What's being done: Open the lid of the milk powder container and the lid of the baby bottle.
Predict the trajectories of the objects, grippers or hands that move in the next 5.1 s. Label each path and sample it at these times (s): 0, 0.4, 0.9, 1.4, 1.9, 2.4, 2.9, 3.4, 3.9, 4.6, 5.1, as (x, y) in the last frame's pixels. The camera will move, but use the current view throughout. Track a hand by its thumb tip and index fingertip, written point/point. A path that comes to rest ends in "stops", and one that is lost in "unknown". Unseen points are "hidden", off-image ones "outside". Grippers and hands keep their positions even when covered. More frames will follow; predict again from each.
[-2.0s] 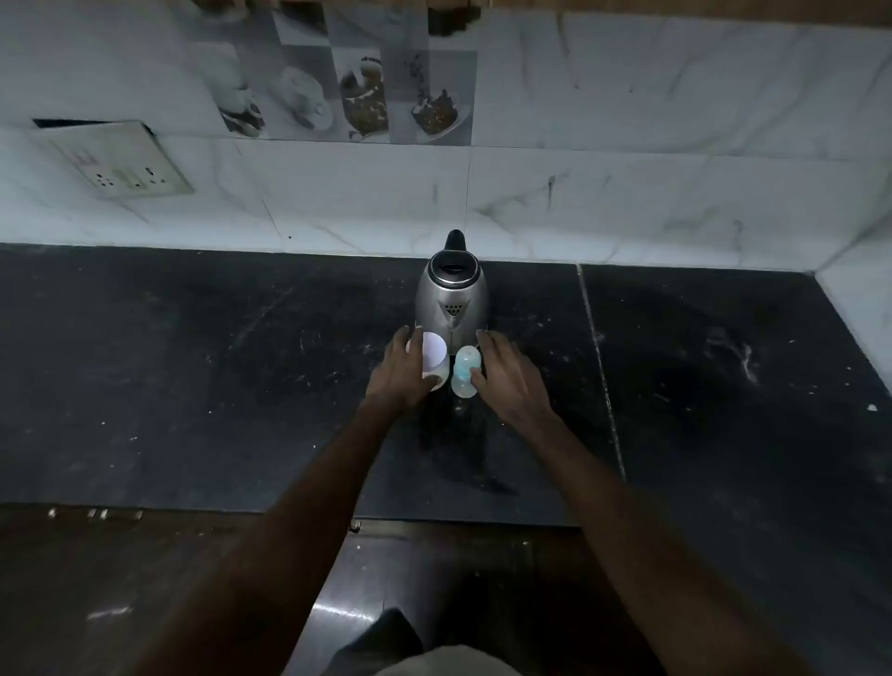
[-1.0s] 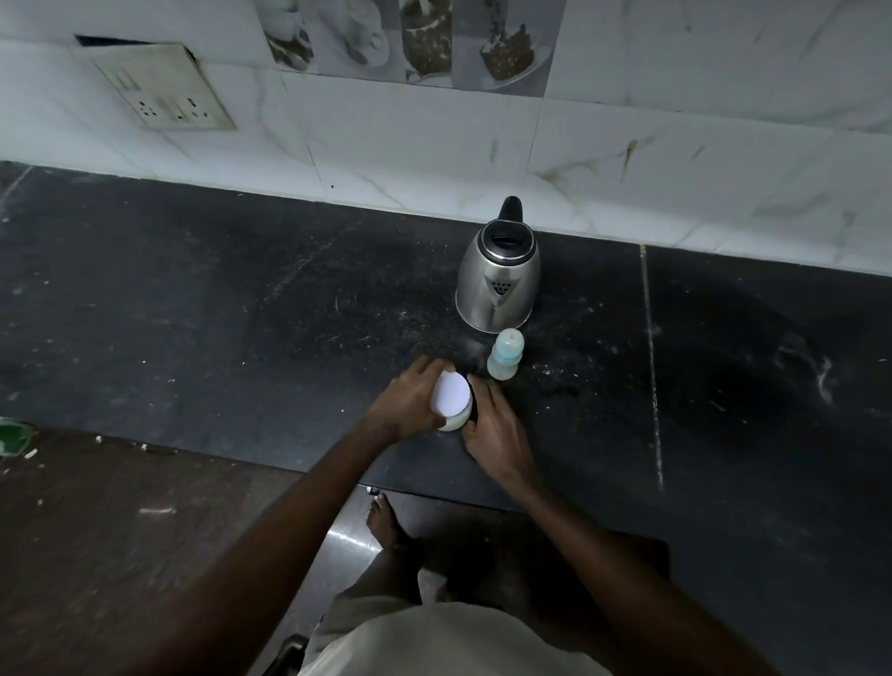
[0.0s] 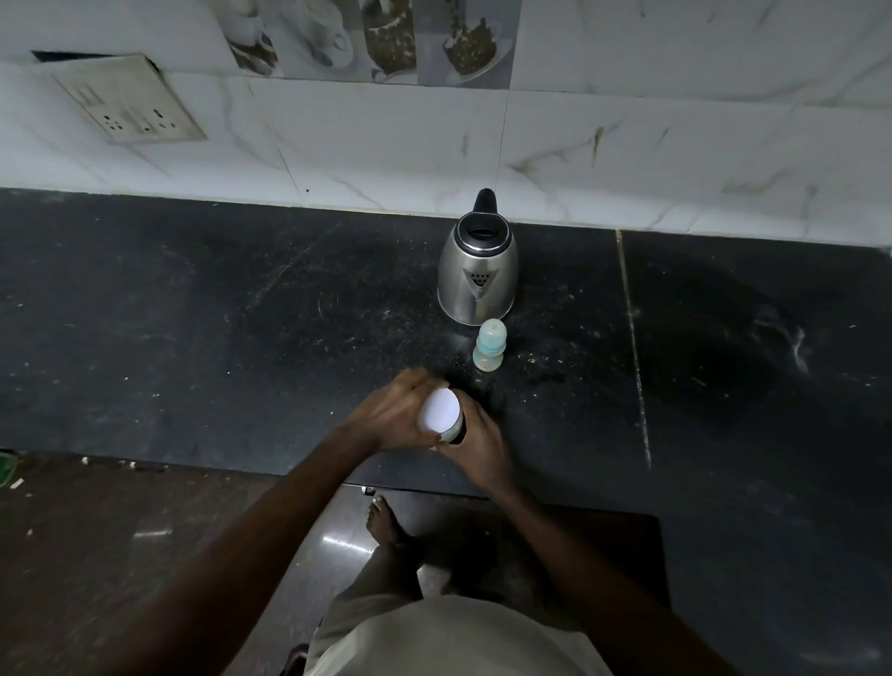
milk powder jar: (449, 428) (444, 431) (443, 437) (437, 430) (431, 424) (425, 417) stops
lavender jar lid: (440, 410) (436, 413) (437, 419) (446, 422) (445, 414) (379, 387) (381, 410) stops
clear baby bottle: (486, 360) (486, 360) (486, 360) (486, 360) (486, 360) (486, 360) (486, 360) (492, 393) (491, 406) (491, 425) (493, 425)
clear bottle cap: (492, 332) (492, 332) (492, 332) (492, 332) (492, 332) (492, 332) (492, 332) (495, 369) (494, 405) (501, 404) (536, 409)
blue bottle ring with nipple: (489, 346) (489, 346) (489, 346) (489, 346) (489, 346) (489, 346) (489, 346) (492, 383) (492, 396) (493, 416) (496, 409)
left hand: (440, 439)/(441, 383) (431, 436)/(449, 389) (434, 448)/(442, 390) (457, 451)/(463, 389) (454, 442)/(440, 380) (402, 391)/(363, 388) (396, 426)/(365, 404) (484, 393)/(482, 353) (501, 430)/(492, 403) stops
right hand: (432, 448)/(452, 393) (425, 453)/(449, 392) (418, 447)/(445, 394) (419, 446)/(454, 403) (407, 453)/(450, 403) (417, 453)/(449, 397) (489, 357)/(510, 303) (497, 396)/(499, 359) (488, 425)/(499, 388) (517, 418)/(495, 397) (526, 431)/(539, 404)

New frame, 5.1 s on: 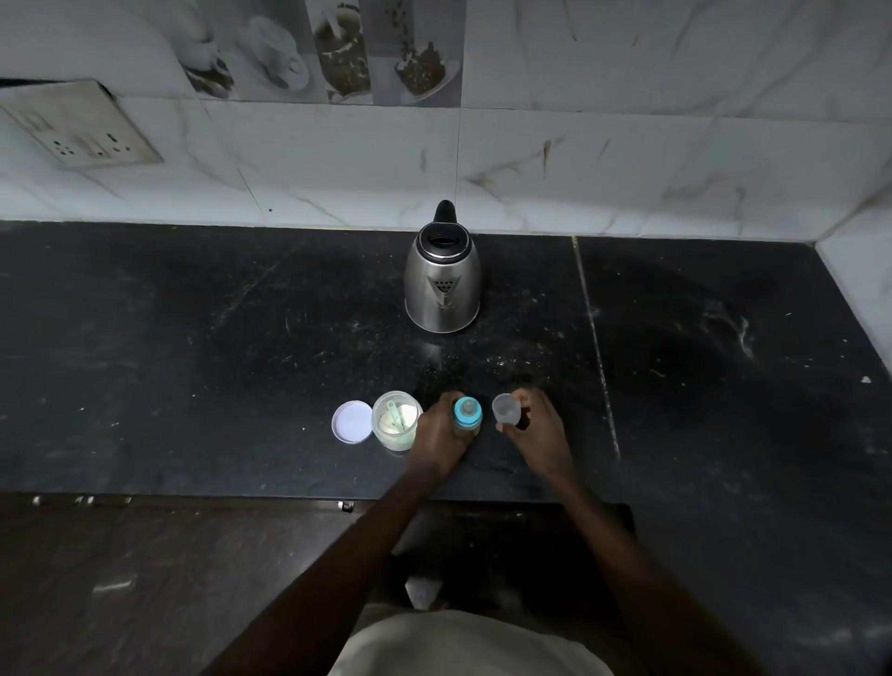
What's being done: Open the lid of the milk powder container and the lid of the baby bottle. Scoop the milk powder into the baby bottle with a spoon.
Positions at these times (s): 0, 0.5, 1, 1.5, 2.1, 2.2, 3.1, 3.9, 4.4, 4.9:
clear baby bottle: (466, 428) (467, 427) (461, 428) (462, 430) (464, 427) (465, 426) (471, 414) stops
blue bottle ring with nipple: (467, 411) (467, 410) (462, 409) (463, 412) (468, 411) (467, 409) (550, 385) (546, 424) stops
left hand: (475, 425)/(464, 402) (476, 423)/(465, 401) (474, 431)/(465, 403) (470, 430)/(462, 405) (474, 430)/(465, 409) (473, 430)/(463, 405) (477, 427)/(468, 404) (472, 430)/(467, 401) (452, 464)/(457, 389) (413, 448)/(373, 397)
right hand: (498, 430)/(509, 403) (512, 452)/(519, 393) (470, 427)/(465, 403) (465, 428)/(457, 387) (468, 430)/(459, 399) (458, 427)/(464, 389) (546, 405)/(548, 378) (549, 448)/(551, 411) (559, 425)/(560, 391) (513, 406)/(503, 380)

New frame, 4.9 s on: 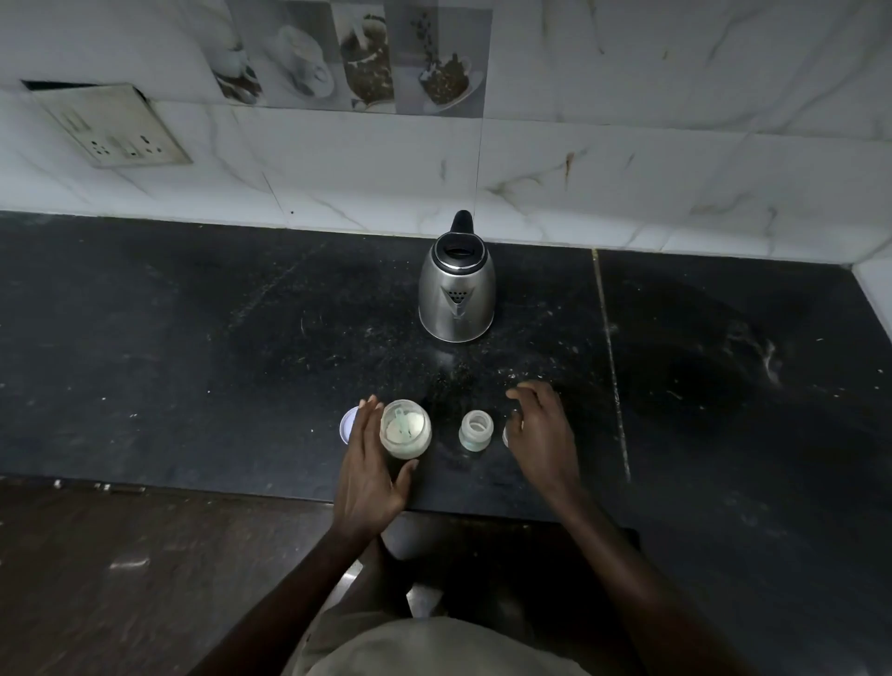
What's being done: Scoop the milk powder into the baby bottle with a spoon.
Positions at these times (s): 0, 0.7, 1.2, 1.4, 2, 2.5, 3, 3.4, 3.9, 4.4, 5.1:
small pale green scoop: (404, 424) hidden hidden hidden hidden (419, 432) (428, 428) (436, 425) (445, 421) (440, 430) (500, 421)
left hand: (417, 459)/(380, 405) (421, 449)/(400, 398) (423, 446)/(409, 400) (423, 446)/(409, 398) (423, 449)/(400, 400) (424, 448)/(403, 399) (426, 451)/(406, 399) (427, 449)/(409, 397) (424, 453)/(408, 399) (422, 456)/(403, 400) (426, 446)/(393, 391)
right hand: (520, 422)/(512, 396) (424, 430)/(416, 430) (411, 417)/(408, 409) (410, 417)/(410, 409) (421, 412)/(408, 389) (422, 418)/(419, 414) (422, 430)/(420, 432) (424, 432)/(413, 433) (471, 428)/(467, 420) (467, 435)/(458, 427) (525, 431)/(522, 425)

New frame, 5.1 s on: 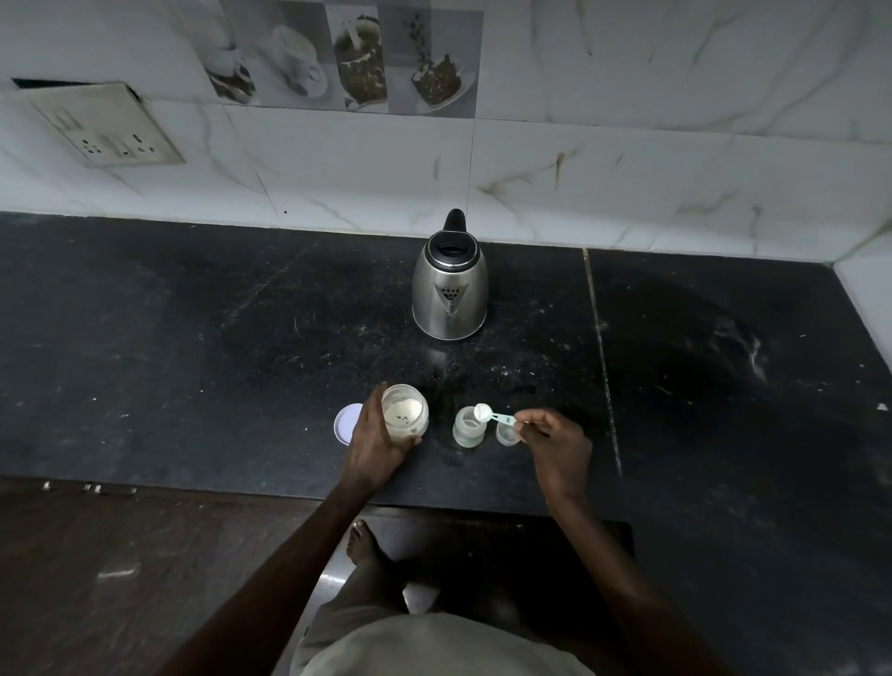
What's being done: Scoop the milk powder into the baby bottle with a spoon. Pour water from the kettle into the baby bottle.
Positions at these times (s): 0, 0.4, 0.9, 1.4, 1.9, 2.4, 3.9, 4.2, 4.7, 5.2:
small pale green scoop: (493, 415) (485, 417) (480, 424) (480, 423) (478, 422) (468, 398) (400, 417) stops
left hand: (421, 442)/(387, 388) (418, 440)/(389, 389) (418, 440)/(389, 391) (418, 439)/(387, 390) (417, 439)/(392, 392) (418, 437)/(393, 391) (430, 436)/(378, 376) (420, 397)/(386, 360) (431, 275)/(421, 279) (446, 243)/(438, 264)
right hand: (518, 425)/(515, 419) (516, 426)/(506, 425) (505, 443)/(495, 436) (504, 447)/(494, 441) (506, 444)/(495, 441) (500, 417)/(491, 416) (469, 361)/(459, 357) (474, 348)/(465, 343) (488, 269)/(480, 271) (459, 218)/(471, 239)

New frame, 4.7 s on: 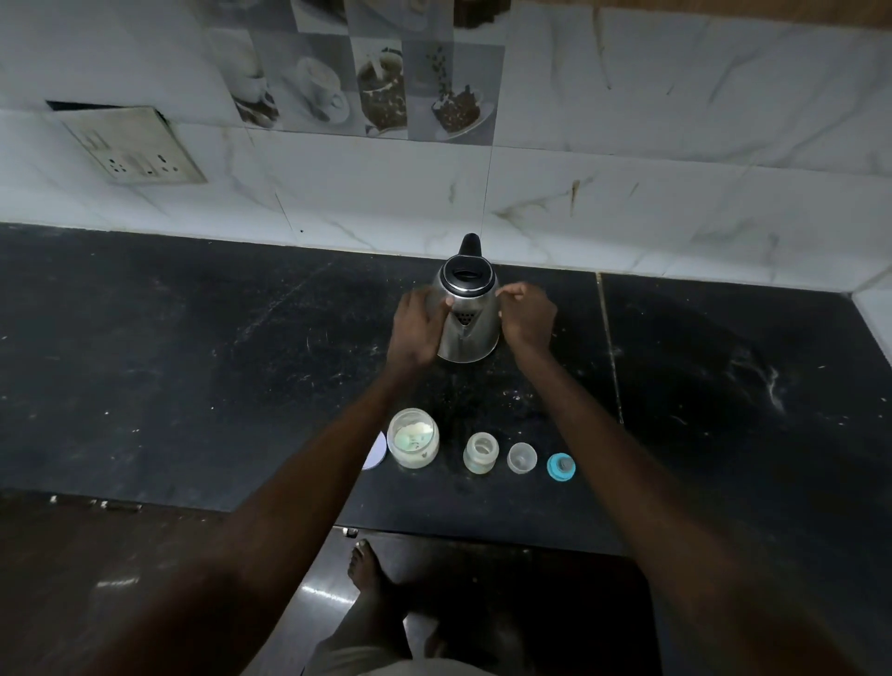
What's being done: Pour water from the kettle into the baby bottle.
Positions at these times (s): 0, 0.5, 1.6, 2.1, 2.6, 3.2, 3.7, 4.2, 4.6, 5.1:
steel electric kettle: (467, 307) (465, 307) (479, 331) (489, 340) (491, 347) (490, 359) stops
left hand: (446, 300)/(436, 304) (462, 268)/(453, 288) (480, 314)/(454, 301) (498, 356)/(473, 315) (491, 381)/(470, 331) (496, 399)/(471, 348) (495, 410)/(471, 357) (494, 415)/(469, 361) (497, 412)/(474, 357) (497, 410)/(473, 354)
right hand: (504, 296)/(496, 296) (475, 244)/(486, 263) (471, 263)/(473, 281) (491, 287)/(495, 302) (490, 305)/(498, 309) (493, 324)/(501, 326) (493, 336)/(499, 332) stops

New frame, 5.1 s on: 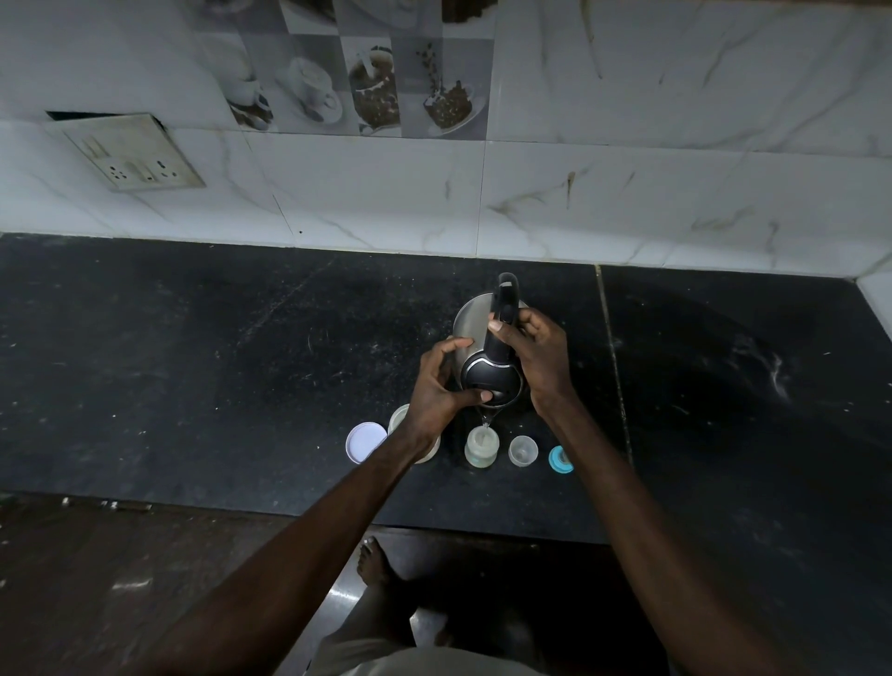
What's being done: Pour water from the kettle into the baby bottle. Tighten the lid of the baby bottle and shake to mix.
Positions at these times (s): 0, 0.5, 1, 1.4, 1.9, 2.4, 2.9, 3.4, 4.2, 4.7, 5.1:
steel electric kettle: (489, 353) (488, 351) (487, 352) (487, 351) (488, 350) (478, 347) (458, 317) (454, 308) stops
left hand: (495, 402)/(470, 348) (493, 402)/(468, 349) (491, 404)/(465, 351) (492, 404)/(466, 351) (494, 398)/(468, 344) (462, 335)/(459, 316) (441, 291)/(440, 282) (443, 274)/(443, 269) (443, 267)/(446, 271) (478, 390)/(471, 349) (489, 470)/(491, 403)
right hand: (492, 326)/(499, 326) (490, 327)/(498, 325) (488, 327)/(497, 327) (487, 327)/(496, 327) (487, 322)/(495, 323) (480, 296)/(478, 306) (455, 257)/(456, 278) (455, 245)/(458, 267) (463, 250)/(456, 268) (507, 303)/(502, 302) (544, 406)/(542, 404)

